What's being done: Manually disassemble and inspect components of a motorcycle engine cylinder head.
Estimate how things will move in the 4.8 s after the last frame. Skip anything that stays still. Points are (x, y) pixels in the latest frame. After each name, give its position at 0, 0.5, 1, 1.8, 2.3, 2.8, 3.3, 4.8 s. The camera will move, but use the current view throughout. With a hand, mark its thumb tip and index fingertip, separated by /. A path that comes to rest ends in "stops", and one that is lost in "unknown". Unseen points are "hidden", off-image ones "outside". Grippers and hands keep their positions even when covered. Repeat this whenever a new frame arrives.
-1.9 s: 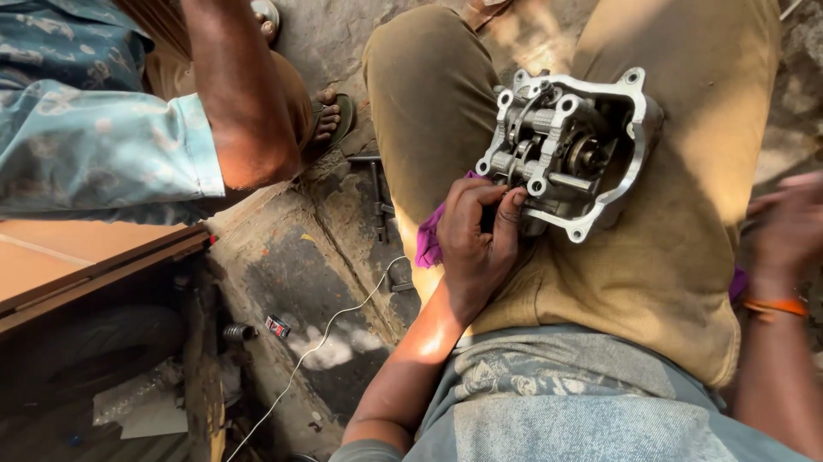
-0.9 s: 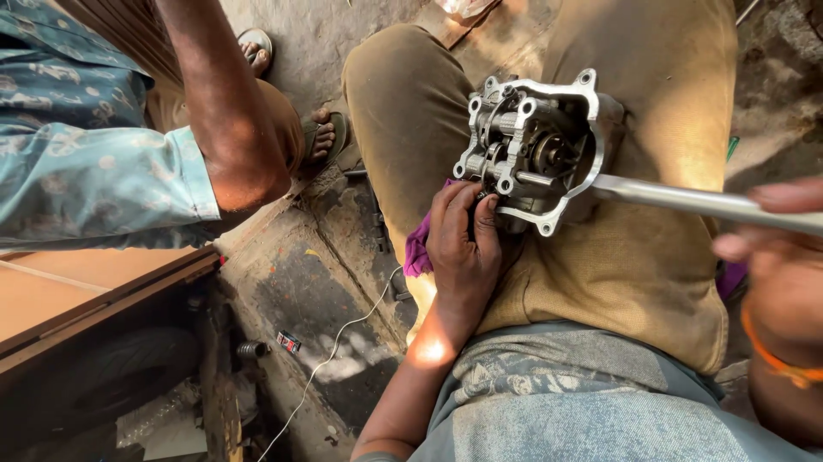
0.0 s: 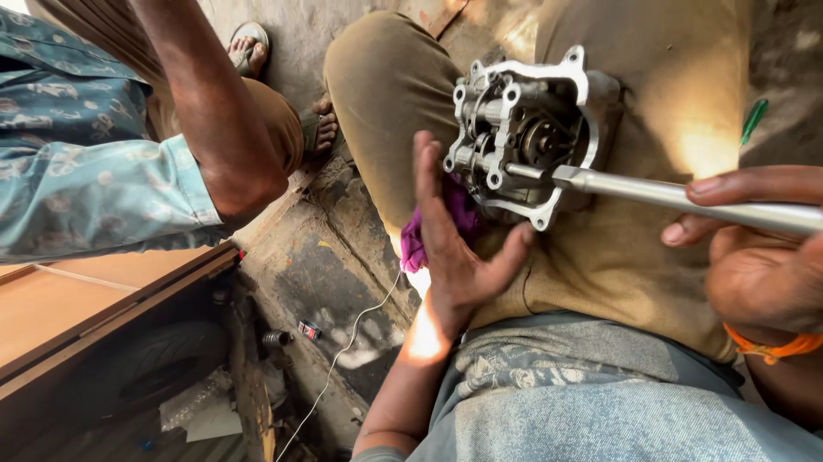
long steel socket bar: (694, 198) (701, 205) (696, 203) (696, 205) (696, 197) (677, 198) (694, 236) (663, 224)
left hand: (527, 222)/(420, 153) (563, 223)/(439, 134) (559, 224)/(456, 143) (554, 227)/(458, 141) (555, 223)/(452, 141) (555, 223)/(450, 144) (555, 222)/(452, 143) (536, 217)/(449, 132)
right hand: outside/(732, 199) outside/(818, 177) (724, 214)/(732, 165) (639, 203)/(667, 162) (747, 226)/(740, 216) (587, 215)/(595, 215) (648, 207)/(663, 187) (580, 215)/(586, 187)

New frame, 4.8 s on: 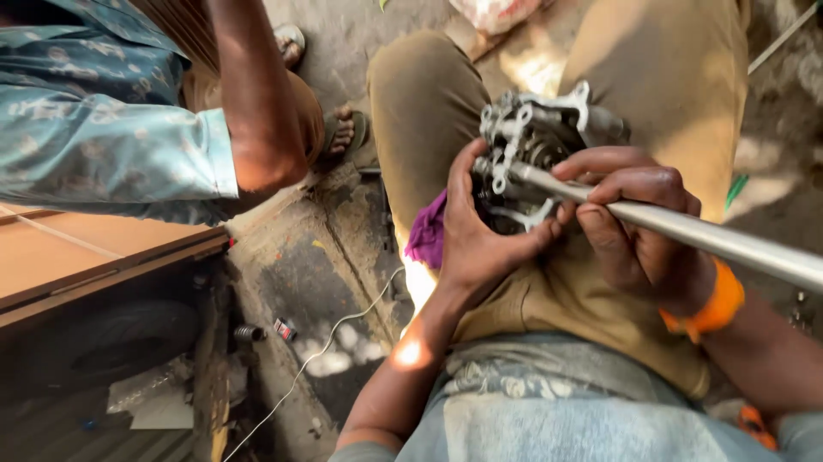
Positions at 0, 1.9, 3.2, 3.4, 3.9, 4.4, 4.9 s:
aluminium engine cylinder head: (547, 157) (540, 158) (517, 182) (534, 179) (524, 180) stops
left hand: (553, 221)/(482, 136) (553, 228)/(469, 148) (517, 288)/(479, 202) (508, 255)/(460, 192) (497, 214)/(486, 196) (494, 214)/(482, 196) (493, 215)/(482, 204)
right hand: (603, 210)/(609, 189) (813, 201)/(817, 202) (614, 177)/(630, 156) (611, 172)/(636, 143) (516, 239)/(555, 174) (516, 235)/(547, 180) (514, 236)/(545, 188)

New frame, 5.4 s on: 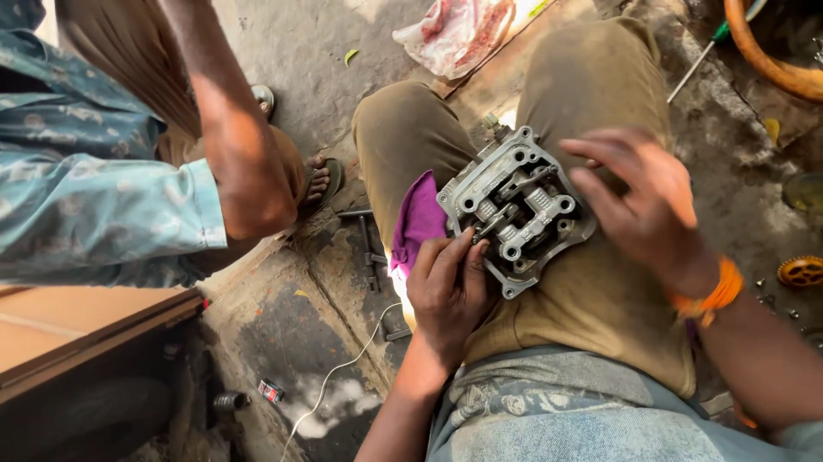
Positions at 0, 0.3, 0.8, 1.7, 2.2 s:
aluminium engine cylinder head: (517, 209) (518, 211) (515, 207) (528, 192) (529, 191)
left hand: (483, 242)/(470, 229) (484, 242)/(470, 229) (479, 231)/(466, 221) (459, 165)/(454, 162) (458, 169)/(445, 157)
right hand: (573, 173)/(569, 146) (554, 188)/(547, 161) (568, 196)/(558, 157) (539, 253)/(608, 187) (544, 252)/(607, 186)

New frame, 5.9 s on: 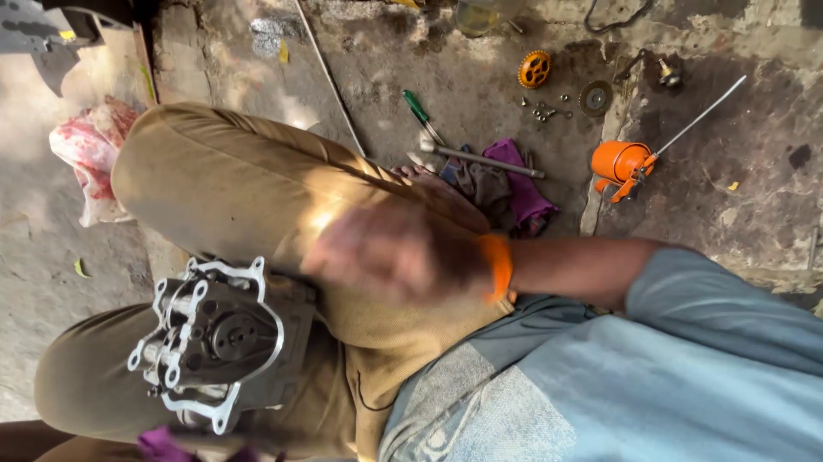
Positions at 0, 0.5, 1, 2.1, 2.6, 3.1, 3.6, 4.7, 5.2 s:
aluminium engine cylinder head: (225, 344) (225, 344) (225, 344) (225, 344) (225, 344) (225, 344) (232, 343) (243, 329) (247, 325)
purple cloth rag: hidden (213, 448) outside (288, 437) outside (305, 459) stops
small dark metal retainer plate: hidden hidden hidden hidden (190, 346) (176, 359) (156, 388) (167, 365) (170, 353)
right hand: (363, 218)/(355, 209) outside outside (303, 427)/(275, 426) (207, 342)/(204, 330) (194, 346)/(176, 340) (190, 358)/(167, 346) (185, 338)/(165, 322) (189, 307)/(174, 305)

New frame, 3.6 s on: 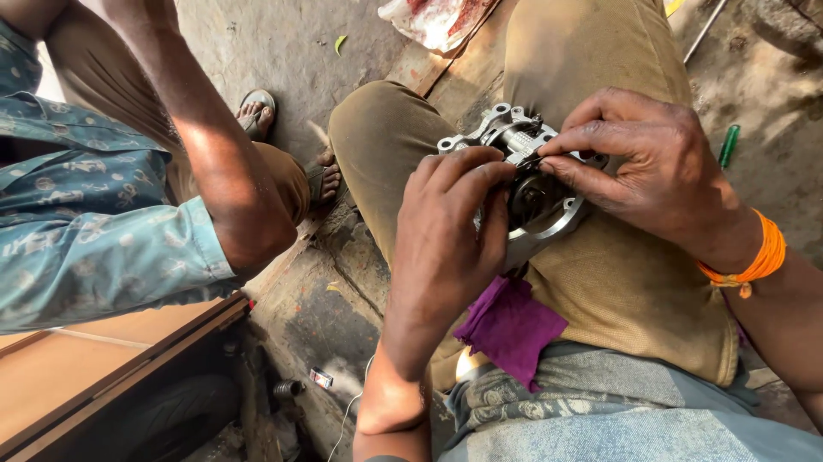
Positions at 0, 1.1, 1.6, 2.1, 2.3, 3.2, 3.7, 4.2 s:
small dark metal retainer plate: (525, 166) (531, 157) (536, 151) (529, 161) (534, 166) (548, 200) (539, 193) (532, 188)
left hand: (500, 197)/(507, 164) (512, 173)/(504, 149) (515, 170)/(507, 148) (518, 177)/(512, 153) (525, 188)/(516, 162) (518, 224)/(510, 202) (511, 219)/(505, 187) (501, 220)/(499, 180)
right hand: (551, 171)/(551, 146) (554, 152)/(561, 128) (575, 135)/(565, 122) (565, 161)/(566, 142) (563, 173)/(569, 151) (560, 202)/(580, 175) (562, 177)/(571, 158) (561, 180)/(563, 166)

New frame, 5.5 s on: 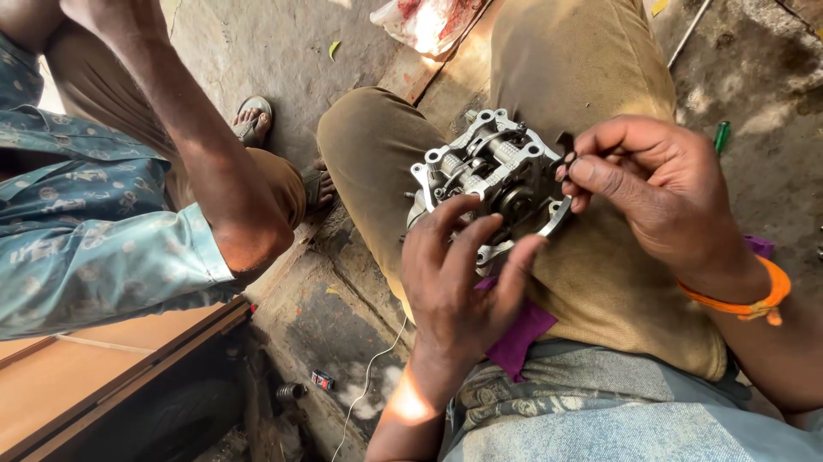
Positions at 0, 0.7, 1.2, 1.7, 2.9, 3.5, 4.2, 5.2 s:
small dark metal retainer plate: (563, 157) (616, 176) (602, 186) (595, 174) (514, 249) (511, 242) (508, 239) (519, 260)
left hand: (527, 239)/(492, 215) (509, 268)/(481, 256) (505, 259)/(472, 251) (508, 261)/(475, 247) (489, 264)/(479, 243) (488, 262)/(480, 235) (483, 266)/(476, 227) (524, 281)/(514, 257)
right hand: (581, 168)/(569, 159) (627, 192)/(603, 184) (611, 201)/(602, 206) (600, 191)/(589, 186) (538, 259)/(554, 231) (532, 241)/(543, 222) (537, 246)/(546, 222) (531, 273)/(532, 250)

